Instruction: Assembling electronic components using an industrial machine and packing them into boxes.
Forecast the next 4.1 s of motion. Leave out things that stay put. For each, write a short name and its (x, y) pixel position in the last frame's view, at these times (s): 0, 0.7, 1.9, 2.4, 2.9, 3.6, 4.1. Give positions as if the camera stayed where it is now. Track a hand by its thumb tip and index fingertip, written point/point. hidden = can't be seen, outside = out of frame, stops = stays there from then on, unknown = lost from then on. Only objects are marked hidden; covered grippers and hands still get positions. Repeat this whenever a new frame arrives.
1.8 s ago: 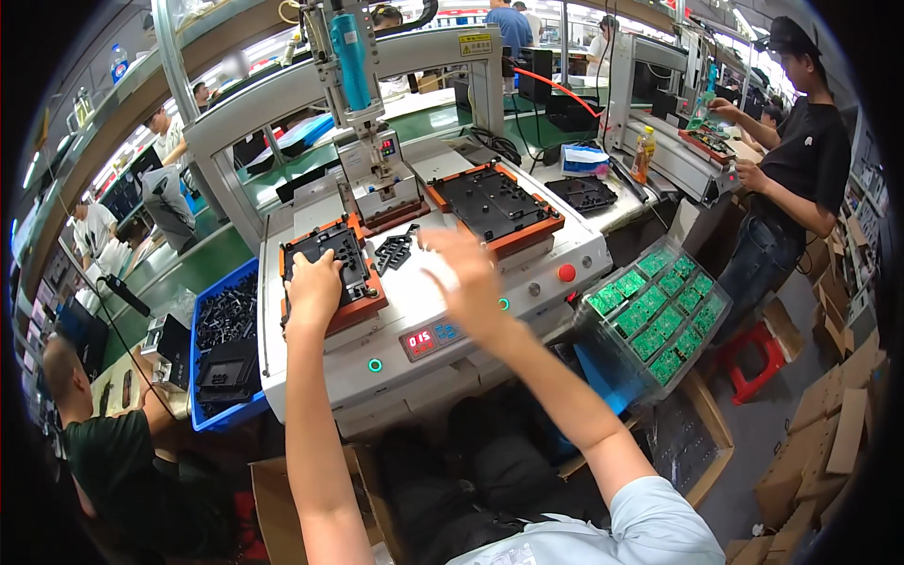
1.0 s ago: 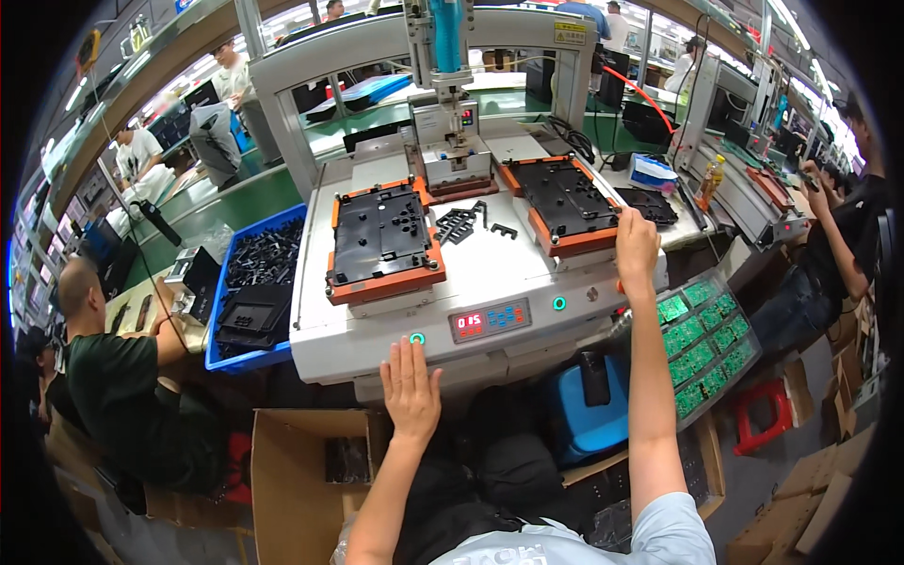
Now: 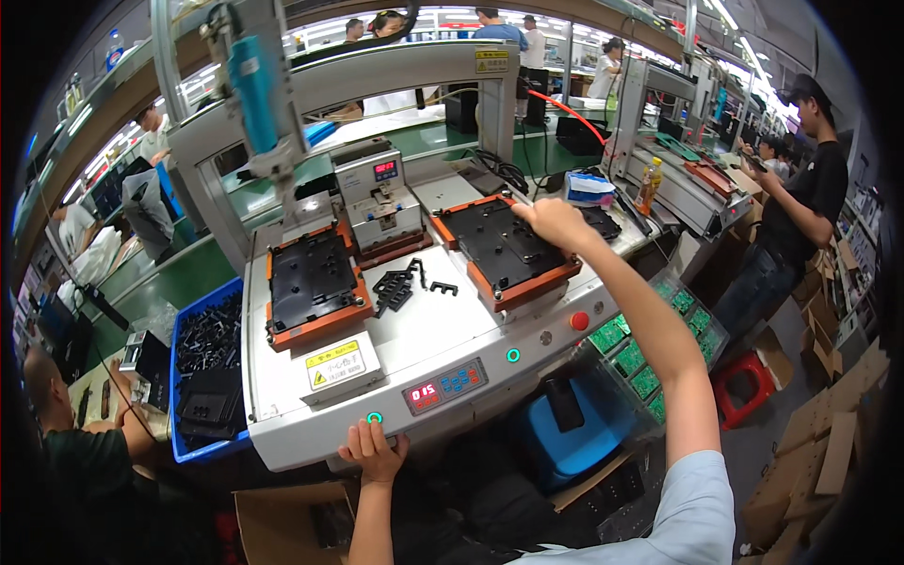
black ribbed plastic housing panel: (503, 242) (577, 209) hidden (599, 239) stops
black ribbed plastic housing panel: (209, 403) (209, 403) (215, 406) (116, 371) outside outside outside
left hand: (399, 429)/(373, 419) (396, 440)/(362, 434) (216, 426)/(202, 404) (133, 419)/(127, 395) outside outside/(418, 563) outside/(374, 517)
right hand: (516, 210)/(537, 221) (594, 202)/(596, 212) (635, 391)/(628, 385) (625, 492)/(622, 492) (567, 522)/(581, 501) (455, 275)/(451, 253) (478, 274)/(474, 257)

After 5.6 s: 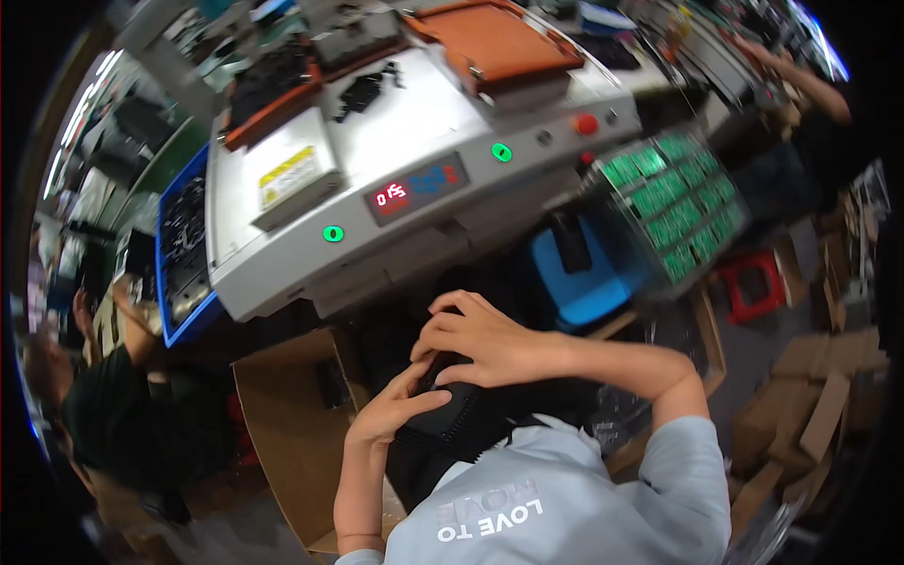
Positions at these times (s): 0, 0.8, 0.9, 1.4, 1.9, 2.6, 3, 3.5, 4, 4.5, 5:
black ribbed plastic housing panel: (459, 403) (495, 337) (487, 337) (469, 352) (470, 364) (451, 351) (453, 358) (464, 383) outside (479, 28) (476, 28)
small black cover plate: hidden hidden hidden (578, 369) (609, 355) (490, 345) (491, 349) (494, 389) hidden hidden hidden
small black plastic clip: hidden (524, 306) (520, 310) (502, 340) (507, 358) hidden hidden hidden hidden hidden hidden
left hand: (450, 398)/(443, 350) (446, 361)/(428, 330) (451, 366)/(436, 337) (452, 358)/(442, 336) (442, 358)/(444, 340) (421, 333)/(426, 315) (426, 332)/(434, 314) (432, 340)/(457, 329) (445, 334)/(484, 317) (299, 302)/(299, 287) (251, 264)/(247, 248)
right hand: (447, 380)/(432, 352) (536, 319)/(538, 323) (530, 324)/(531, 329) (571, 374)/(587, 353) (597, 371)/(606, 362) (528, 355)/(489, 351) (542, 370)/(483, 354) (518, 404)/(481, 386) outside (511, 18)/(529, 14) outside

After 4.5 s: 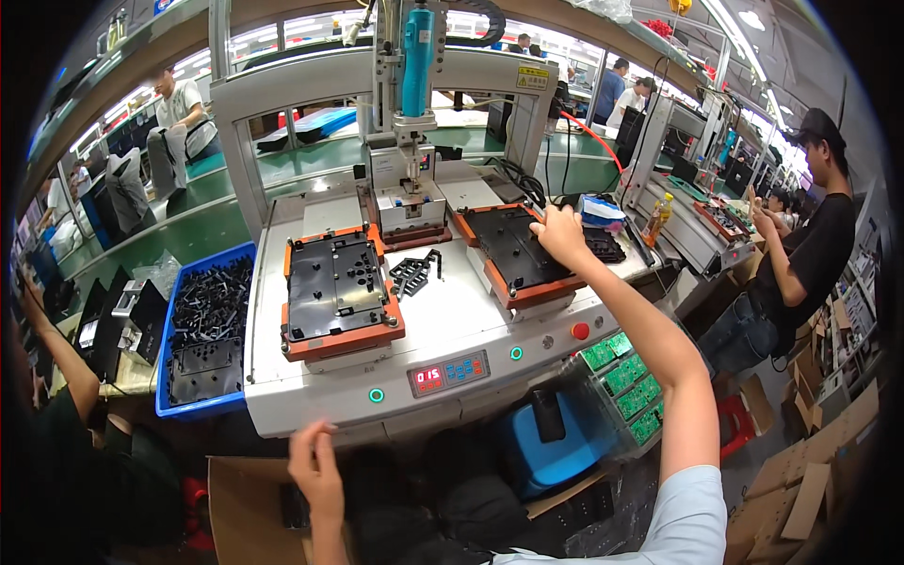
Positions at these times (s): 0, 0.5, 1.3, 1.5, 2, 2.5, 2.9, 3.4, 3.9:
black ribbed plastic housing panel: (518, 246) (495, 215) stops
left hand: (324, 437)/(326, 424) (285, 389)/(283, 373) (288, 387)/(284, 372) (293, 381)/(290, 367) (291, 383)/(286, 370) outside (463, 545)/(491, 541) (284, 382)/(286, 373) (273, 388)/(276, 377)
right hand: (533, 223)/(547, 220) (538, 204)/(528, 200) (581, 253)/(579, 259) (598, 265)/(588, 259) (561, 295)/(570, 270) (520, 368)/(522, 349) (459, 325)/(466, 303) (378, 242)/(404, 252) (353, 256)/(380, 275)

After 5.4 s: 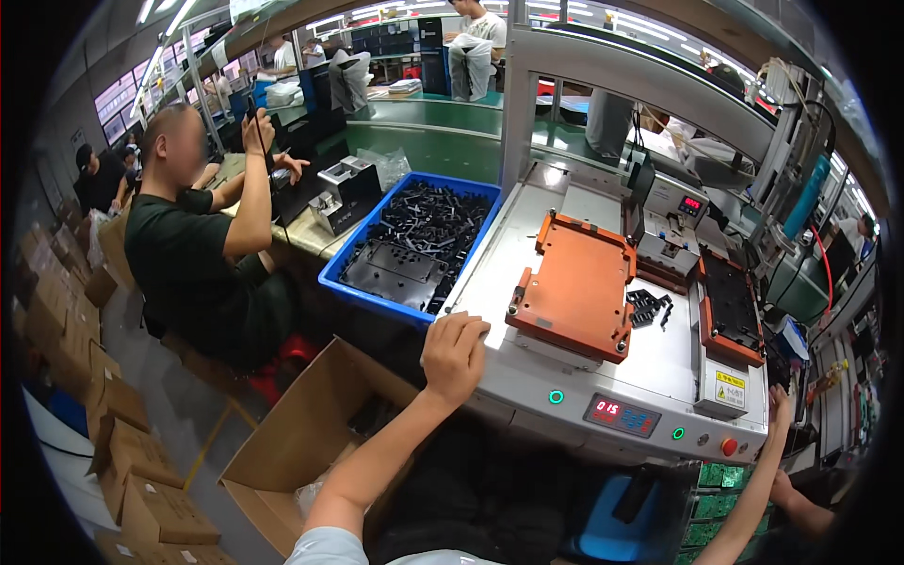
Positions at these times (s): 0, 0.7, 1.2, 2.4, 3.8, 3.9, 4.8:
black ribbed plastic housing panel: (391, 273) (374, 255) (334, 324) (493, 501) (522, 472) (521, 473) (497, 512)
small black plastic clip: hidden hidden hidden hidden (558, 472) (555, 472) (512, 511)
left hand: (475, 332)/(483, 325) (359, 244)/(347, 229) (283, 348)/(285, 324) (472, 496)/(481, 485) (520, 504)/(517, 489) (515, 505)/(513, 487) (478, 499)/(484, 496)
right hand: (778, 401)/(774, 390) (643, 561)/(641, 555) (559, 542)/(542, 527) (648, 358)/(649, 344) (560, 482)/(570, 473) (557, 483)/(568, 472) outside

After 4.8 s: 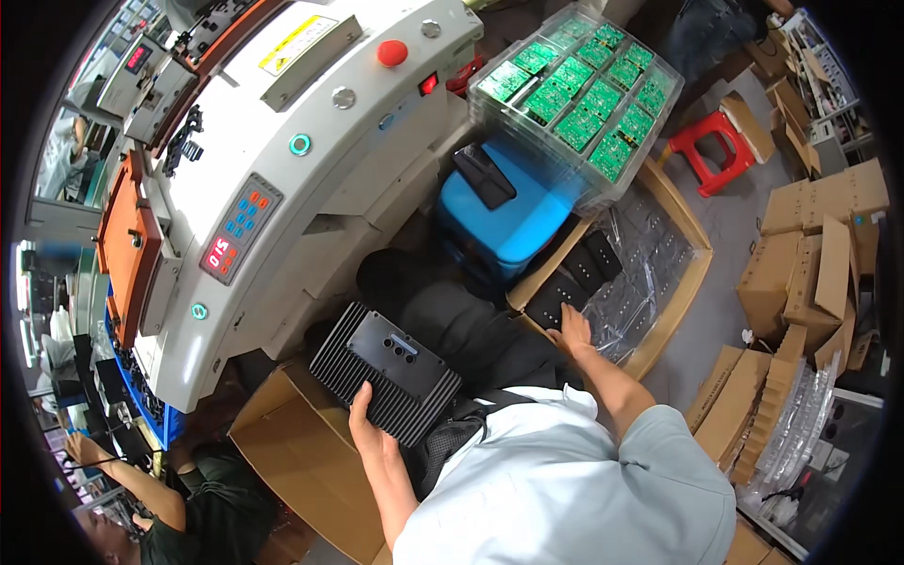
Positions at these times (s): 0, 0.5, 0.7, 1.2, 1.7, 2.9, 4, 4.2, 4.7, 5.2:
black ribbed plastic housing panel: (384, 373) (394, 361) (424, 376) (408, 406) (413, 404) (150, 196) (147, 214) (142, 213) (142, 215) (130, 211)
small black cover plate: (557, 299) (561, 285) (459, 367) (398, 458) (404, 445) hidden hidden hidden hidden hidden
left hand: (367, 383)/(371, 372) (375, 371)/(375, 359) (395, 371)/(398, 357) (389, 388)/(399, 371) (394, 382)/(403, 362) (126, 217)/(123, 191) (143, 211)/(150, 199) (137, 210)/(146, 197) (135, 220)/(140, 202) (198, 310)/(172, 295)
right hand: (554, 326)/(569, 300) (558, 314)/(574, 281) (514, 353)/(483, 312) (473, 403)/(419, 412) (482, 415)/(425, 403) (141, 143)/(159, 134) (143, 189)/(144, 172) (156, 229)/(156, 207) (148, 234)/(144, 224) (363, 129)/(379, 66)

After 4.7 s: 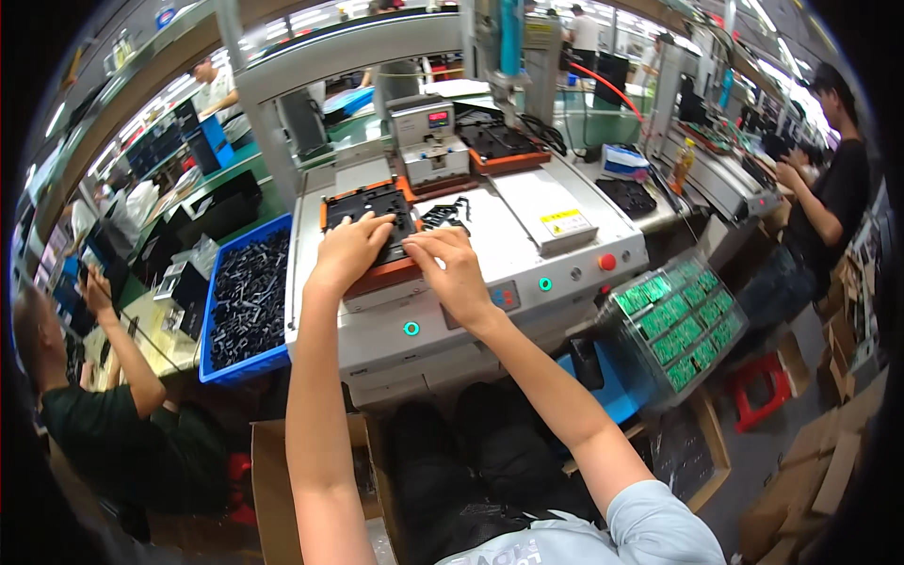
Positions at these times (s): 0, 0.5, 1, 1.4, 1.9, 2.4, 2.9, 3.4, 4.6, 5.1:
black ribbed plastic housing panel: (499, 141) (499, 141) (499, 141) (499, 141) (499, 141) (547, 192) (546, 191) (608, 144) (619, 190) (619, 190)
left hand: (384, 227)/(386, 219) (390, 326)/(376, 299) (409, 351)/(400, 329) (406, 354)/(399, 335) (401, 365)/(393, 347) (413, 366)/(401, 351) (416, 365)/(403, 350) (410, 367)/(393, 351) (397, 361)/(367, 350) (396, 352)/(376, 334)
right hand: (413, 251)/(411, 242) (567, 295)/(597, 266) (527, 318)/(546, 287) (574, 282)/(585, 258) (601, 190)/(600, 203) (548, 149)/(560, 155) (559, 174)/(583, 182) (622, 140)/(622, 153) (652, 221)/(642, 219) (590, 506)/(607, 495)

